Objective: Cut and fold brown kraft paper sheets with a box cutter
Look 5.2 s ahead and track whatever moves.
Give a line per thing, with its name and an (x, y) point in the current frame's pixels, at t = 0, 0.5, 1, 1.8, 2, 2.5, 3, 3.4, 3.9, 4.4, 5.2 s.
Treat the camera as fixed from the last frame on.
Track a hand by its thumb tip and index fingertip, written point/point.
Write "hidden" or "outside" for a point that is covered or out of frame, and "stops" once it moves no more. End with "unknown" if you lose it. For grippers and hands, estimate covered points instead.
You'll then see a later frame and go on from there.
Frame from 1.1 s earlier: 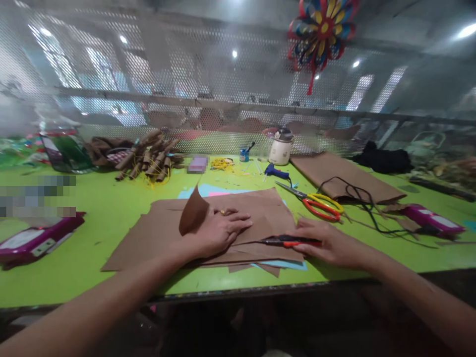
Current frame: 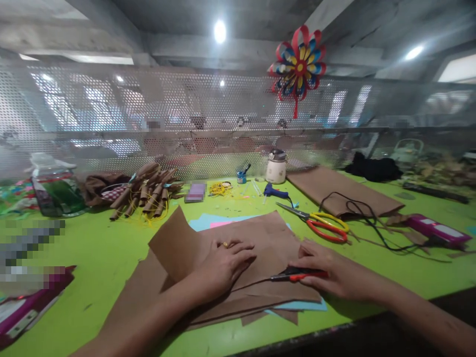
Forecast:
red and black box cutter: (296, 275) (295, 277) (291, 277) (288, 278) (285, 278) (285, 279) (285, 280) (287, 281) (289, 279) (290, 283) (274, 288)
rectangular kraft paper piece: (265, 254) (265, 254) (265, 254) (265, 254) (265, 254) (265, 254) (265, 254) (265, 254) (265, 254) (265, 254) (255, 265)
left hand: (250, 264)/(259, 258) (248, 264)/(257, 259) (249, 263)/(258, 259) (249, 264)/(258, 260) (249, 264)/(258, 260) (245, 260)/(258, 256) (240, 262)/(246, 263) (240, 267)/(247, 266) stops
right hand: (303, 283)/(287, 274) (305, 285)/(289, 276) (299, 284)/(286, 276) (297, 285)/(285, 280) (292, 286)/(283, 283) (293, 286)/(283, 282) (293, 287)/(284, 284) (295, 286)/(283, 280) (301, 288)/(287, 282) (301, 290)/(285, 282) (284, 295)/(270, 286)

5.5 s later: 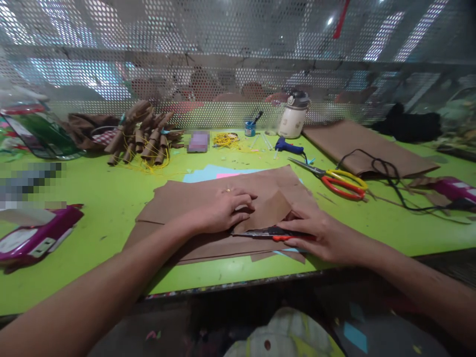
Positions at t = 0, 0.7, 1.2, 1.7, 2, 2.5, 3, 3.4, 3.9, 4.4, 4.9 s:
red and black box cutter: (277, 234) (284, 251) (302, 167) (291, 180) stops
small folded kraft paper piece: hidden hidden hidden hidden (252, 216) (257, 216) (255, 197) (251, 195) (244, 201) (240, 208) (240, 209)
rectangular kraft paper piece: (263, 212) (260, 222) stops
left hand: (249, 214)/(252, 214) (248, 215)/(251, 214) (248, 216)/(253, 201) (251, 227)/(253, 208) (247, 227)/(245, 214) (246, 213)/(250, 199) (249, 188)/(247, 202) (248, 191)/(244, 205) (234, 176)/(232, 180) (201, 143)/(186, 138) (199, 145)/(190, 140)
right hand: (289, 241)/(273, 232) (303, 262)/(282, 250) (299, 171)/(296, 164) (266, 188)/(262, 185) (261, 222)/(261, 205) (270, 201)/(273, 202) (266, 179)/(266, 175) (261, 199)/(263, 202) (258, 200)/(243, 192) (259, 201)/(253, 204) (259, 200)/(262, 208)

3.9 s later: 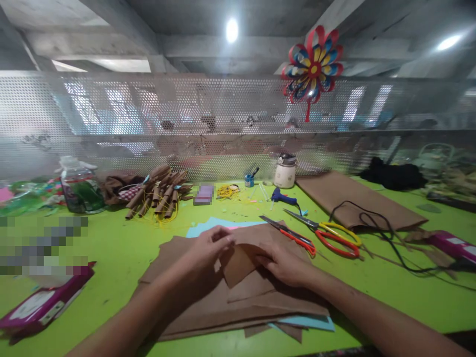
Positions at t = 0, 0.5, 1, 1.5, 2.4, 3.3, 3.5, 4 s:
smartphone: (204, 194) (205, 193) (205, 191) (205, 189) (215, 243) (215, 247) (216, 246) (200, 220)
small folded kraft paper piece: (244, 260) (241, 268) stops
left hand: (235, 236)/(234, 237) (210, 198)/(198, 193) (208, 197)/(201, 193) (209, 200)/(195, 190) (215, 267)/(184, 236) (213, 273)/(186, 240) (213, 274)/(187, 240) (204, 240)/(183, 208)
right hand: (257, 259)/(244, 249) (259, 260)/(253, 263) (259, 259)/(262, 267) (258, 259)/(259, 266) (258, 260)/(254, 266) stops

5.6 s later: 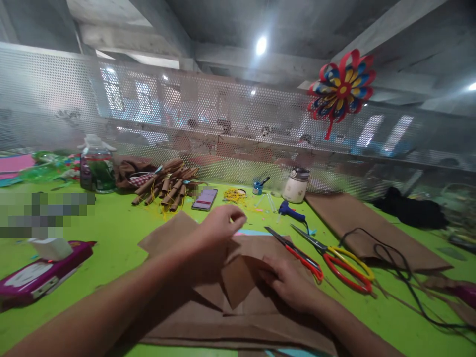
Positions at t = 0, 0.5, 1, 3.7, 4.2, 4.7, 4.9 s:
small folded kraft paper piece: (242, 278) (247, 268) (253, 266) (272, 284) (267, 280) (262, 276) (253, 268)
left hand: (242, 219)/(243, 221) (233, 243)/(229, 246) (244, 235)/(243, 243) (247, 261)/(254, 253) (219, 270)/(226, 270) (246, 261)/(252, 242) (246, 259)/(250, 245)
right hand: (262, 273)/(253, 274) (261, 270)/(259, 271) (264, 269)/(253, 254) (185, 322)/(192, 314) (198, 317)/(204, 310) (256, 266)/(255, 269) (274, 254)/(264, 245)

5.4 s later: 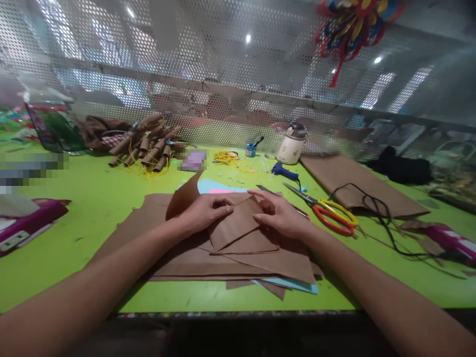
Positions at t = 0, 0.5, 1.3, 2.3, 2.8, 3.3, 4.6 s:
small folded kraft paper piece: (237, 223) (235, 226) (238, 222) (284, 177) (277, 191) (265, 185) (251, 204)
rectangular kraft paper piece: (251, 240) (251, 240) (251, 240) (247, 238) (237, 201) (234, 188) (252, 179)
left hand: (235, 208)/(235, 209) (196, 201)/(188, 193) (234, 206)/(237, 205) (240, 224)/(240, 194) (228, 189)/(222, 196) (228, 195)/(228, 185) (260, 225)/(264, 220)
right hand: (255, 217)/(248, 191) (261, 219)/(244, 217) (263, 223)/(247, 221) (295, 180)/(291, 171) (297, 181)/(293, 175) (272, 194)/(267, 184) (262, 192)/(260, 186)

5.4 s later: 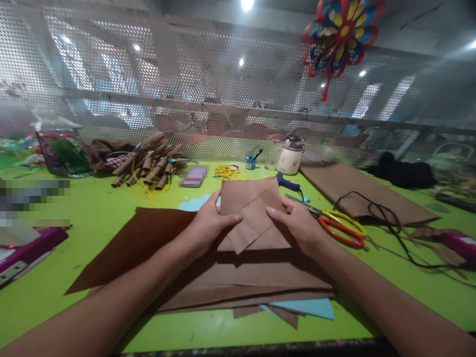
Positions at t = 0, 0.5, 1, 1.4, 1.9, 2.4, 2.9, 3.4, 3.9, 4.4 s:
red and black box cutter: (301, 227) (301, 227) (301, 227) (301, 227) (289, 212) (296, 213) (305, 209) (304, 207) (305, 210) (308, 208)
small folded kraft paper piece: (251, 224) (252, 224) (248, 237) (253, 230) (253, 230) (253, 230) (253, 230) (253, 230) (252, 226) (252, 220)
rectangular kraft paper piece: (253, 210) (244, 226) (253, 247) (256, 248) (261, 245) (261, 245) (261, 245) (261, 241) (260, 239) (258, 237)
left hand: (248, 216)/(231, 189) (243, 220)/(237, 204) (232, 217)/(229, 190) (255, 250)/(258, 235) (249, 238)/(251, 228) (247, 237)/(248, 230) (247, 237)/(247, 230) (245, 238)/(246, 230) (245, 240)/(247, 204) (245, 239)/(244, 206)
right hand: (265, 209)/(263, 201) (266, 250)/(250, 232) (267, 243)/(257, 253) (288, 248)/(271, 237) (296, 216)/(293, 213) (301, 220)/(299, 218) (318, 215)/(312, 212) (314, 215)/(308, 211) (316, 216)/(309, 209) (318, 214)/(310, 207)

